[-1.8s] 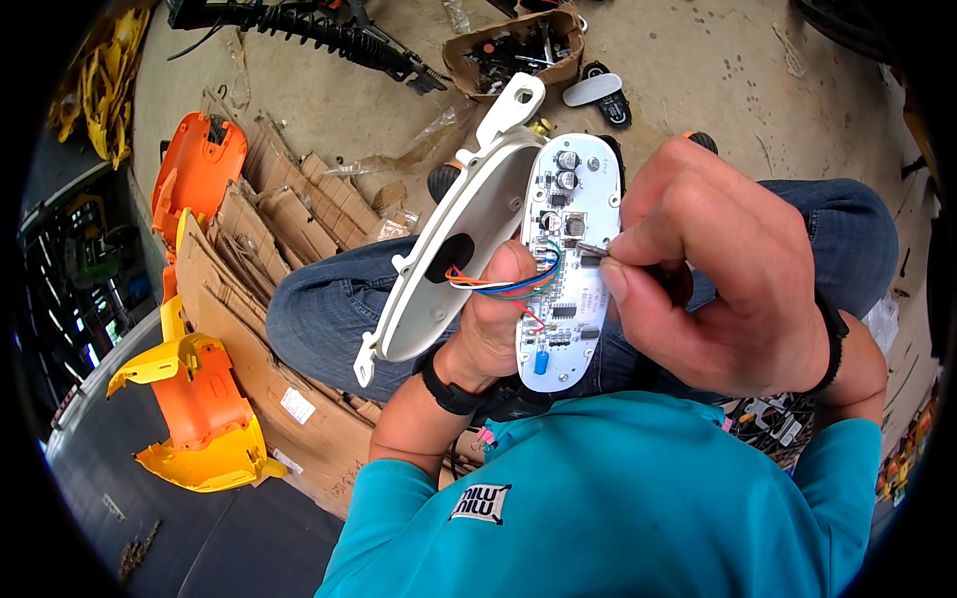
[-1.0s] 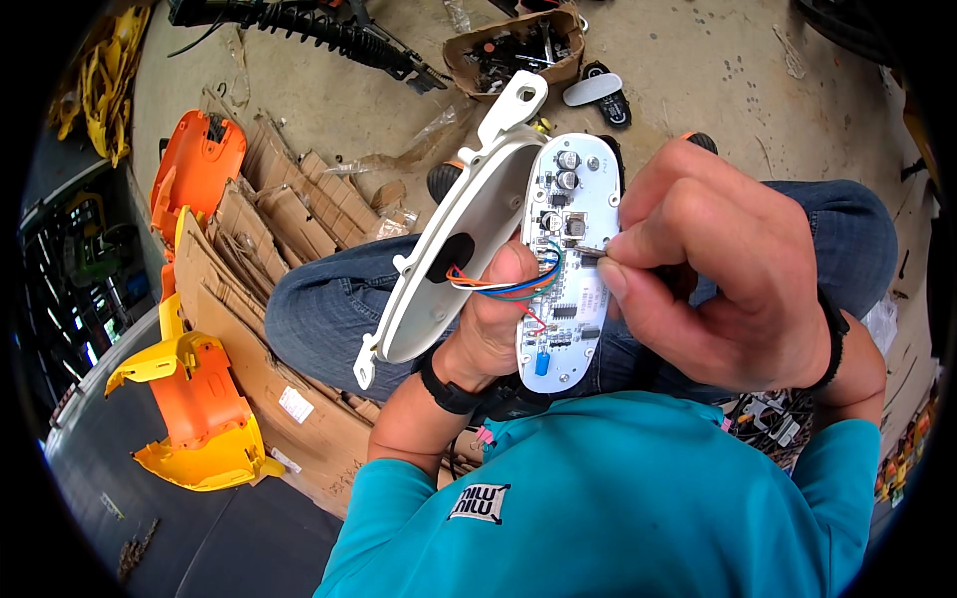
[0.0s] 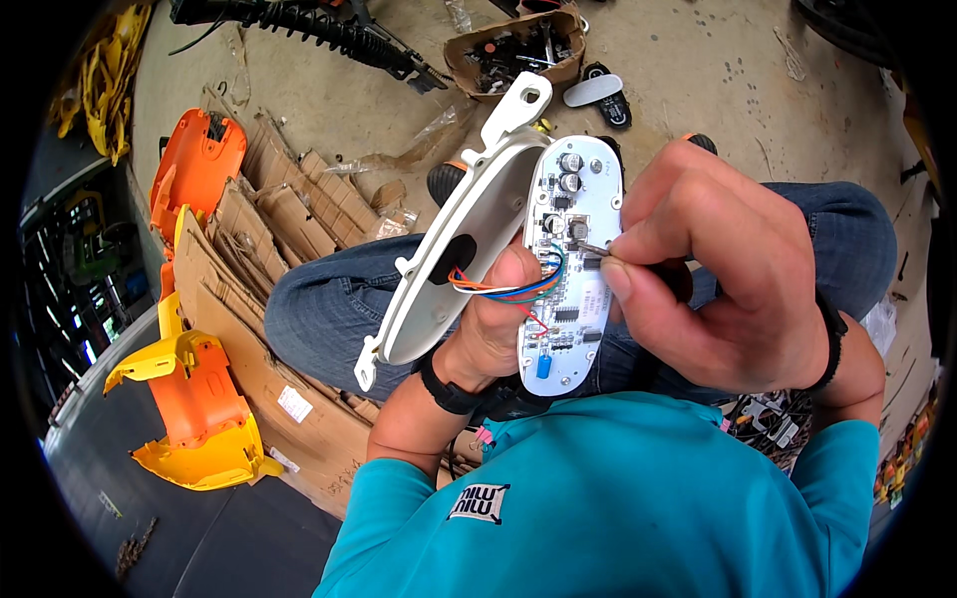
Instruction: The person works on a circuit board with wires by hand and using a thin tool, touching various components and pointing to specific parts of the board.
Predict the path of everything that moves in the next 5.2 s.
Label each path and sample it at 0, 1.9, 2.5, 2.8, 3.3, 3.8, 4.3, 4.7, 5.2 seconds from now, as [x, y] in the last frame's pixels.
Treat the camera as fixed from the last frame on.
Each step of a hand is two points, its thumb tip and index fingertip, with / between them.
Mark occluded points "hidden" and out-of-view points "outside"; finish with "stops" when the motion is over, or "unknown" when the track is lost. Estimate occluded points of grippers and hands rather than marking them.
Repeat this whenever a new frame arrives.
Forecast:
white oval circuit board wired to white plastic housing: [570, 265] [569, 269] [562, 293] [561, 296] [555, 287] [553, 280] [536, 275] [543, 276] [546, 273]
left hand: [485, 249]/[598, 213] [467, 254]/[597, 212] [475, 296]/[616, 239] [473, 311]/[611, 245] [460, 283]/[597, 225] [484, 275]/[580, 203] [390, 262]/[588, 230] [392, 250]/[589, 229] [402, 247]/[590, 234]
right hand: [631, 267]/[646, 259] [631, 267]/[649, 256] [645, 300]/[614, 242] [646, 318]/[613, 274] [642, 313]/[574, 280] [620, 317]/[559, 258] [642, 278]/[647, 255] [620, 283]/[640, 271] [627, 291]/[621, 267]

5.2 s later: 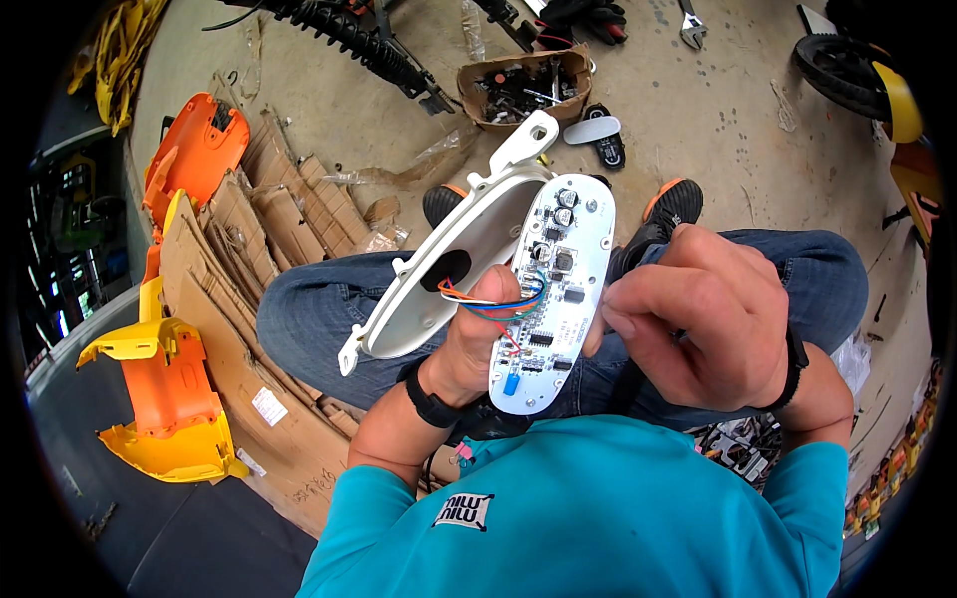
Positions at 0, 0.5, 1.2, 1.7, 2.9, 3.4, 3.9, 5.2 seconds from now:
left hand: [424, 257]/[591, 262] [427, 265]/[587, 252] [479, 279]/[597, 253] [458, 271]/[594, 254] [445, 259]/[601, 256] [432, 259]/[596, 255] [433, 262]/[598, 254] [439, 237]/[578, 245]
right hand: [621, 313]/[622, 289] [630, 318]/[581, 289] [639, 319]/[586, 289] [636, 311]/[601, 293] [624, 311]/[633, 291] [623, 316]/[630, 294] [617, 320]/[630, 297] [616, 320]/[595, 276]

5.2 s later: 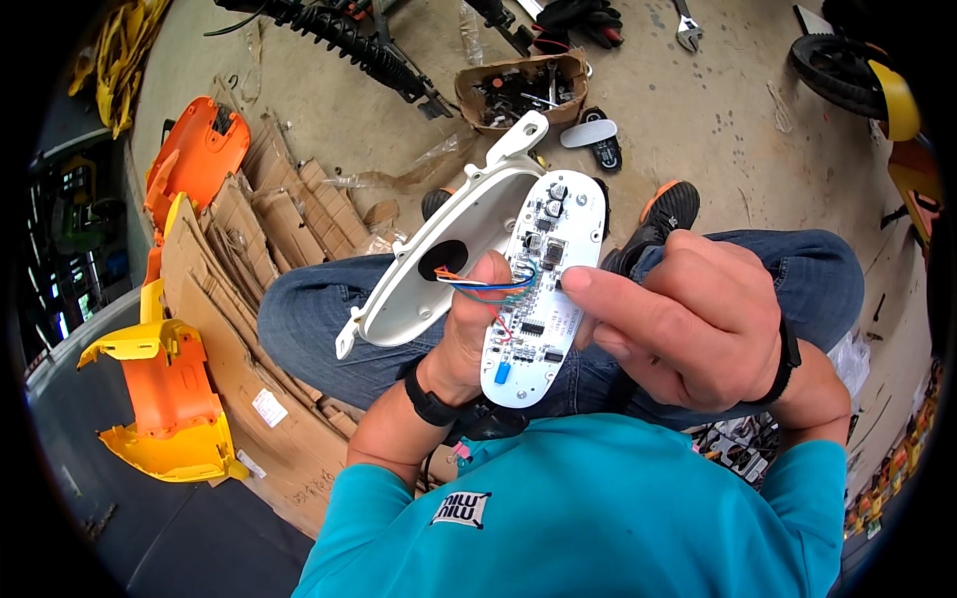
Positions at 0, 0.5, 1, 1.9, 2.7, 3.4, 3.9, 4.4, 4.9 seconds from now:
white oval circuit board wired to white plastic housing: [541, 287] [527, 276] [522, 272] [544, 286] stops
left hand: [435, 239]/[571, 246] [421, 218]/[570, 289] [426, 209]/[556, 291] [429, 233]/[580, 249] [443, 237]/[577, 250] [429, 248]/[567, 243] [433, 236]/[568, 245] [435, 239]/[567, 250] [431, 242]/[573, 241]
right hand: [608, 319]/[585, 276] [616, 302]/[616, 282] [613, 301]/[611, 281] [612, 304]/[614, 287] [606, 311]/[601, 286] [608, 322]/[571, 289] [607, 320]/[575, 279] unknown

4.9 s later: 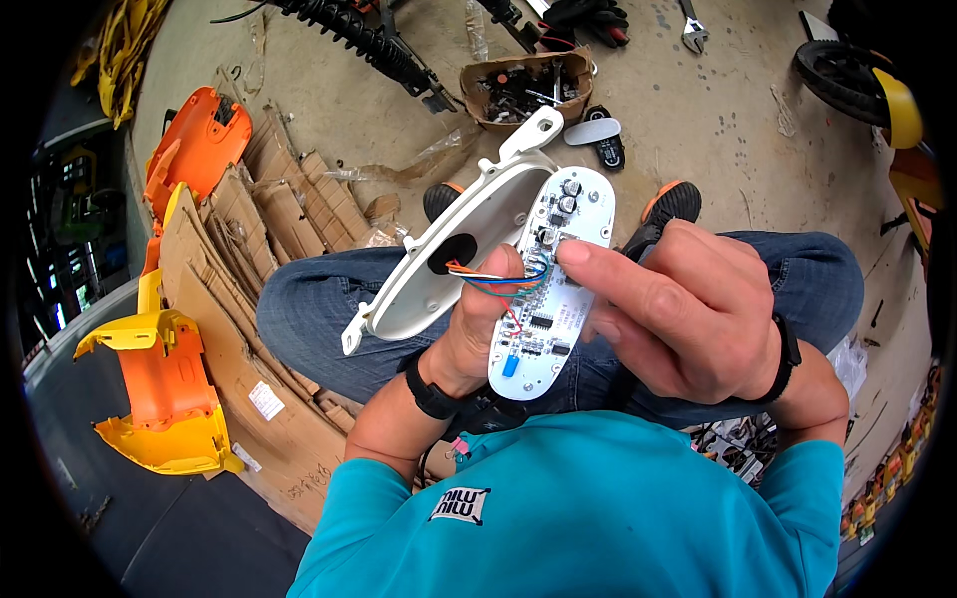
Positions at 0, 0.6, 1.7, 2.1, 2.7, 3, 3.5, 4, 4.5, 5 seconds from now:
white oval circuit board wired to white plastic housing: [550, 283] [547, 279] [543, 287] [536, 288] [537, 255] [544, 242] [548, 239] [541, 265] [538, 266] [524, 290]
left hand: [437, 233]/[579, 236] [428, 226]/[579, 228] [412, 244]/[579, 249] [409, 238]/[576, 246] [480, 202]/[576, 245] [481, 192]/[583, 252] [481, 188]/[580, 246] [451, 207]/[588, 271] [443, 213]/[567, 304] [422, 261]/[589, 264]
right hand: [618, 308]/[580, 255] [618, 308]/[596, 261] [615, 317]/[591, 285] [614, 316]/[584, 291] [615, 270]/[591, 233] [611, 245]/[578, 214] [607, 239]/[572, 211] [639, 186]/[626, 177] [616, 189]/[603, 184] [606, 189]/[588, 175]

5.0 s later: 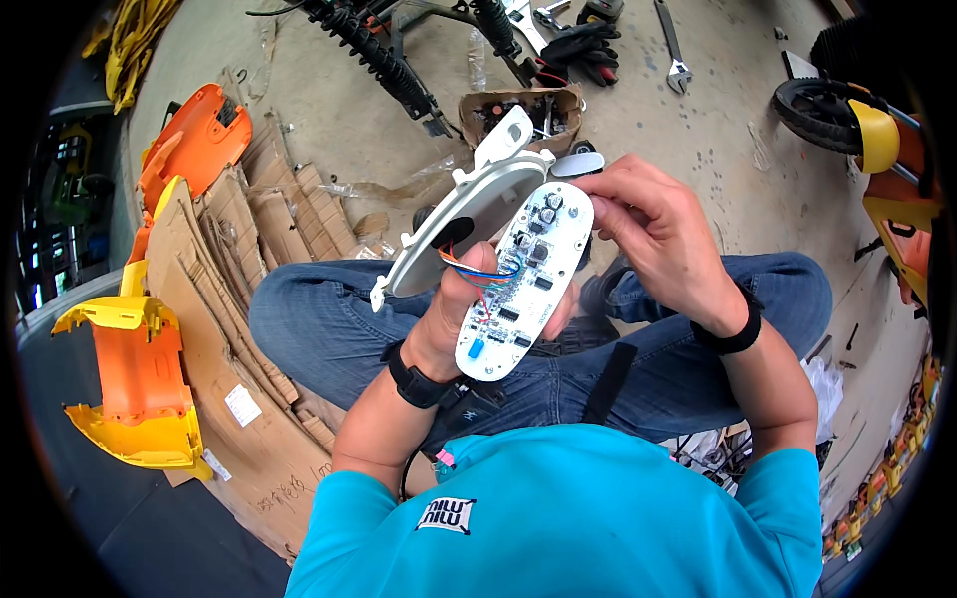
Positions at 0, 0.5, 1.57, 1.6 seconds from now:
white oval circuit board wired to white plastic housing: [525, 281] [536, 288] stops
left hand: [438, 248]/[579, 264] [464, 249]/[586, 279] [476, 270]/[584, 290] [475, 270]/[583, 290]
right hand: [594, 204]/[578, 192] [609, 214]/[607, 192] [616, 225]/[612, 198] [615, 225]/[611, 197]

